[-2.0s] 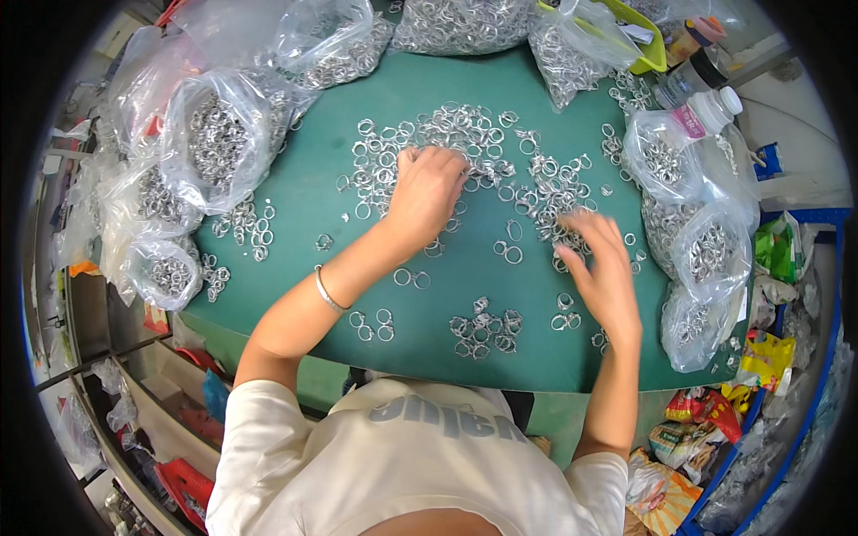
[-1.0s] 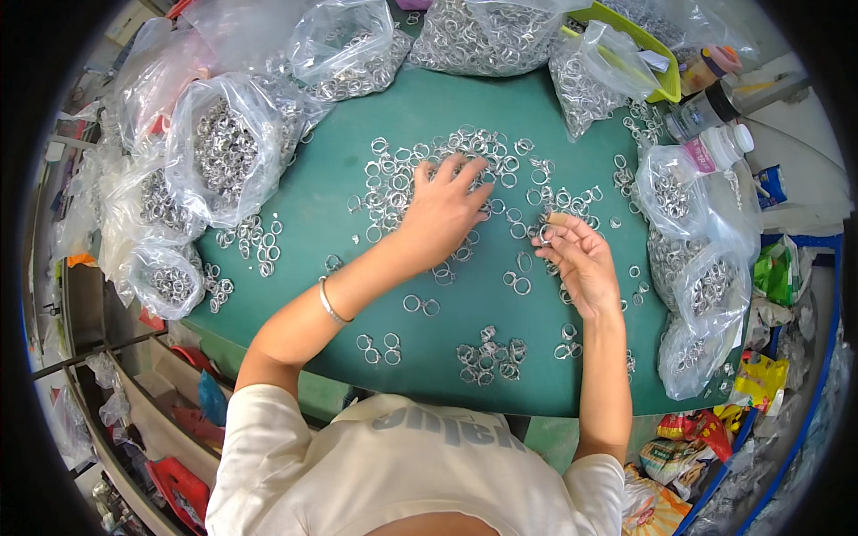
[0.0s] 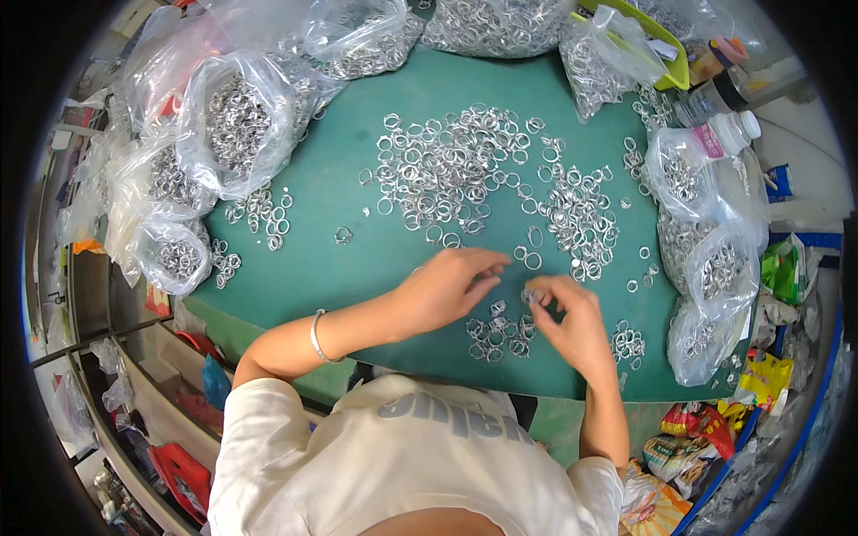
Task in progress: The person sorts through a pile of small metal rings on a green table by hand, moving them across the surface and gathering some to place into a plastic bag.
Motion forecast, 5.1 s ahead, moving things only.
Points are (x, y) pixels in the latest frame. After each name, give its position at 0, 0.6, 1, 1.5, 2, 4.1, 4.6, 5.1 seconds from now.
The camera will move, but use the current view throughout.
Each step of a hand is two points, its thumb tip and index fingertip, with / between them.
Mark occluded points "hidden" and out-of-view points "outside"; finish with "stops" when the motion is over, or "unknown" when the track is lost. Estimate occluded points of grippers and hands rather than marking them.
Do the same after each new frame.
tangled silver rings: hidden hidden hidden (443, 142) (439, 167) (484, 225) (487, 240) (482, 244)
left hand: (493, 284)/(505, 262) (455, 193)/(472, 171) (440, 167)/(463, 148) (435, 137)/(456, 127) (444, 169)/(460, 150) (472, 229)/(480, 227) (472, 238)/(489, 227) (481, 261)/(480, 237)
right hand: (533, 304)/(530, 287) (492, 179)/(491, 165) (501, 175)/(508, 166) (536, 196)/(541, 171) (517, 217)/(515, 177) (491, 233)/(496, 209) (502, 237)/(503, 232) (500, 241)/(501, 239)

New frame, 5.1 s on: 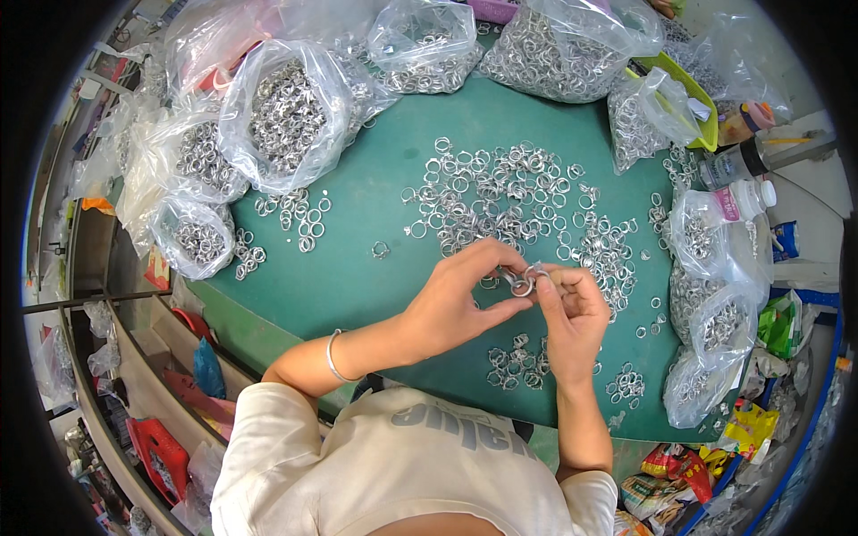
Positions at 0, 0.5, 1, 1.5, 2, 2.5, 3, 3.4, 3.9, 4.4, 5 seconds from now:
tangled silver rings: (523, 281) (533, 289) (505, 276) (520, 285) (534, 290) (526, 298) (521, 306) (502, 316) (488, 339) (488, 324) hidden
silver ring: hidden hidden hidden hidden hidden hidden hidden hidden hidden (469, 281) (374, 277)
left hand: (519, 297)/(524, 275) (510, 303)/(518, 294) (500, 269)/(509, 268) (509, 274)/(519, 272) (497, 292)/(519, 280) (504, 309)/(512, 292) (500, 312)/(509, 299) (488, 319)/(497, 310) (479, 344)/(484, 336) (464, 286)/(458, 277) (372, 285)/(378, 279)
right hand: (540, 281)/(541, 279) (541, 284)/(545, 297) (540, 280)/(543, 266) (537, 276)/(514, 273) (548, 287)/(526, 274) (535, 294)/(527, 292) (530, 300)/(529, 298) (508, 317)/(517, 315) (494, 343)/(506, 345) (489, 324)/(496, 310) (366, 242)/(365, 234)

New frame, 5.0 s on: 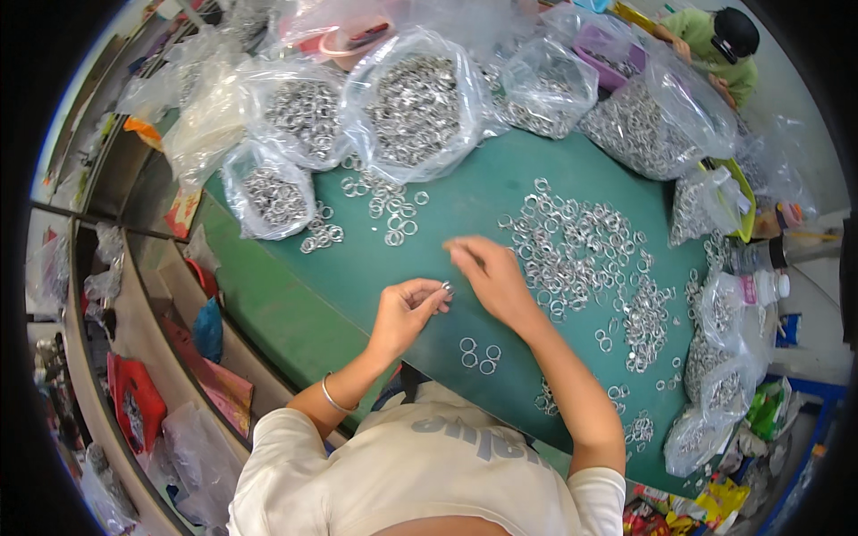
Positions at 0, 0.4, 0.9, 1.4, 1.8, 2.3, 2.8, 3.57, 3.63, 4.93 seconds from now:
silver ring: (446, 288) (574, 360) (536, 369) (612, 358) hidden hidden hidden hidden hidden hidden
left hand: (444, 295)/(450, 291) (538, 344)/(544, 338) (522, 371)/(528, 362) (553, 360)/(567, 341) (554, 285)/(574, 247) (545, 297)/(574, 292) (587, 235)/(594, 232) (563, 220)/(581, 204) (559, 217)/(580, 199) (532, 250)/(550, 232)
right hand: (454, 254)/(452, 245) (573, 361)/(572, 350) (539, 373)/(542, 358) (619, 365)/(621, 358) (650, 300)/(664, 280) (617, 300)/(623, 288) (621, 255)/(625, 248) (597, 242)/(604, 232) (604, 247)/(610, 238) (586, 353)/(590, 328)

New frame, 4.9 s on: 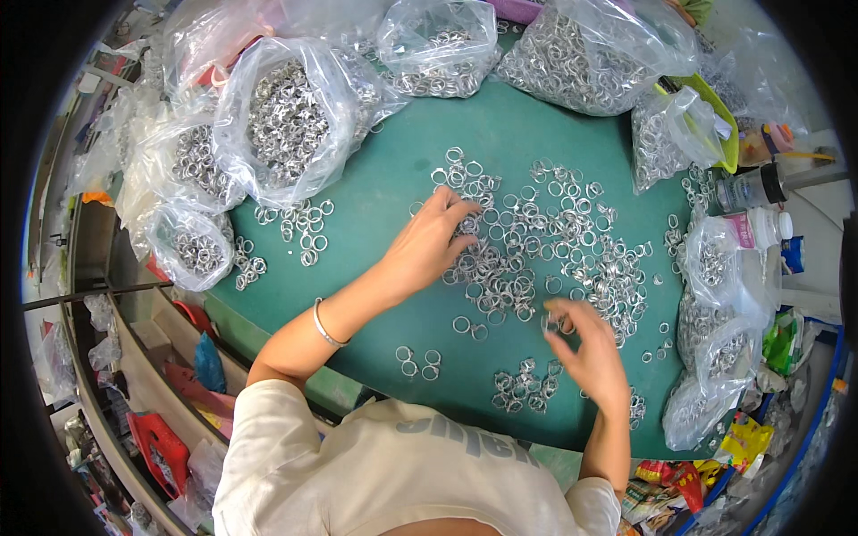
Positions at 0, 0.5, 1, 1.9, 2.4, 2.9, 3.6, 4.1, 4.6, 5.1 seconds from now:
large pile of silver rings: (503, 241) (503, 241) (503, 241) (503, 241) (497, 238) (489, 240) (502, 224) stops
silver ring: hidden hidden hidden hidden hidden hidden (490, 265) (567, 265) (548, 250) (536, 287)
silver ring: hidden hidden hidden hidden hidden hidden (445, 245) (449, 257) (475, 262) (509, 280)
left hand: (464, 233)/(480, 208) (501, 381)/(538, 374) (524, 245)/(527, 230) (506, 364)/(526, 353) (468, 268)/(481, 252) (463, 288)/(466, 258) (451, 259)/(444, 250) (453, 266)/(467, 251) (485, 275)/(494, 255) (521, 286)/(520, 273)
right hand: (548, 340)/(548, 312) (537, 275)/(547, 274) (570, 286)/(576, 286) (553, 371)/(561, 356) (519, 257)/(523, 235) (516, 291)/(521, 258) (494, 279)/(503, 264) (574, 262)/(570, 247) (542, 263)/(547, 250) (544, 295)/(546, 287)

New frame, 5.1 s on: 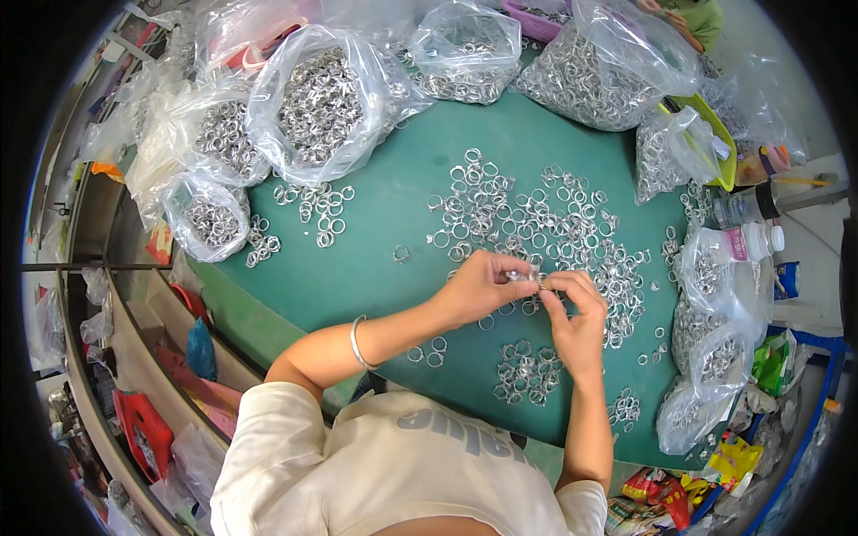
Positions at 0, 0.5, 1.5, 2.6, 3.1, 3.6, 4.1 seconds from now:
large pile of silver rings: (509, 222) (509, 222) (509, 222) (509, 222) (525, 237) (518, 236) (518, 236)
silver ring: (542, 283) (546, 315) hidden hidden hidden hidden hidden
silver ring: (516, 276) (511, 303) hidden hidden hidden hidden hidden
left hand: (527, 282)/(527, 271) (508, 318)/(528, 294) (540, 347)/(569, 329) (542, 358)/(563, 350) (572, 242)/(592, 214) (541, 240)/(553, 229) (532, 190)/(542, 175)
right hand: (549, 290)/(551, 283) (547, 329)/(551, 319) (626, 316)/(630, 311) (623, 335)/(634, 324) (578, 298)/(595, 271) (609, 269)/(616, 264) (582, 312)/(593, 292)

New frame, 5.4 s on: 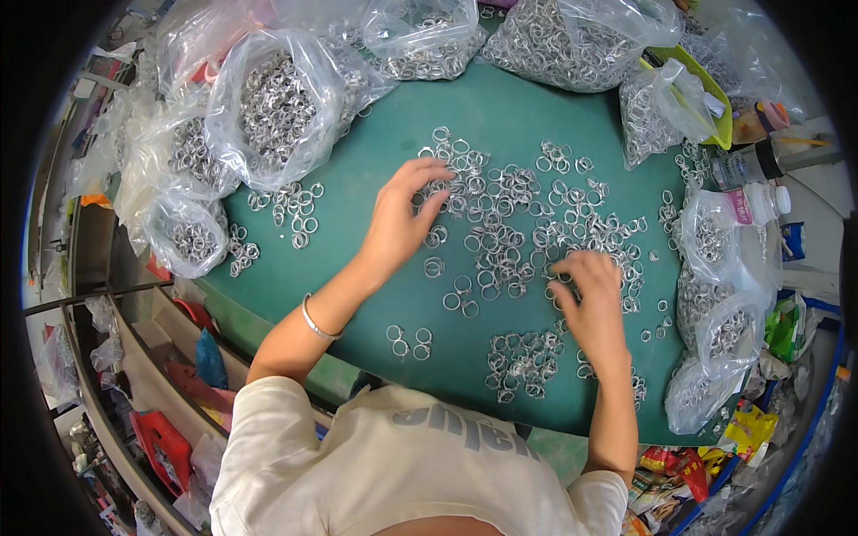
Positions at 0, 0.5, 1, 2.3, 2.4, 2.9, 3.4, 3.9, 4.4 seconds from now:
small bunch of silver rings: (524, 364) (531, 361) (533, 367) (517, 346) (519, 349) (529, 346) (555, 310) (475, 302) (469, 299)
left hand: (445, 198)/(449, 173) (502, 394)/(528, 339) (521, 401)/(536, 339) (504, 382)/(526, 325) (506, 371)/(528, 323) (515, 344)/(546, 319) (546, 308)/(561, 282) (492, 276)/(509, 270) (492, 306)/(498, 297)
right hand: (555, 286)/(559, 268) (562, 360)/(561, 333) (540, 346)/(567, 312) (502, 350)/(512, 320) (505, 352)/(521, 323) (513, 362)/(536, 332) (544, 307)/(560, 289) (524, 351)/(536, 341) (540, 329)/(547, 329)

